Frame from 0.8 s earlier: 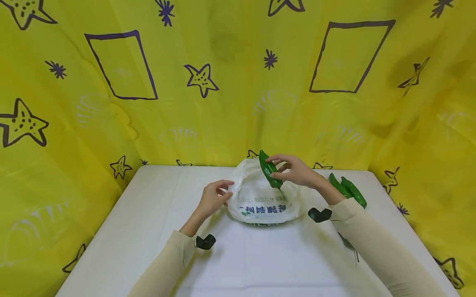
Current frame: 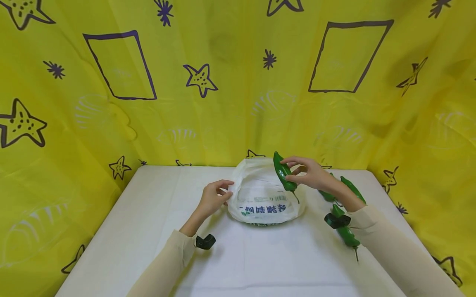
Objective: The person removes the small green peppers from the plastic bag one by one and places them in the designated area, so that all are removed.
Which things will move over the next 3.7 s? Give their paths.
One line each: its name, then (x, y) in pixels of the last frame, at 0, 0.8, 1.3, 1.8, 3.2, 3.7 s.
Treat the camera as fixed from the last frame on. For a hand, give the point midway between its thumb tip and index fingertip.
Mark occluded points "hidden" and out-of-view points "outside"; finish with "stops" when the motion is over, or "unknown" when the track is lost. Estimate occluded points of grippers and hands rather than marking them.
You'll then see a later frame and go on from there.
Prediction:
small green pepper: (284, 172) (317, 185) (340, 201) (355, 217) (362, 231) (362, 231)
right hand: (288, 172) (320, 184) (345, 196) (360, 210) (363, 226) (363, 226)

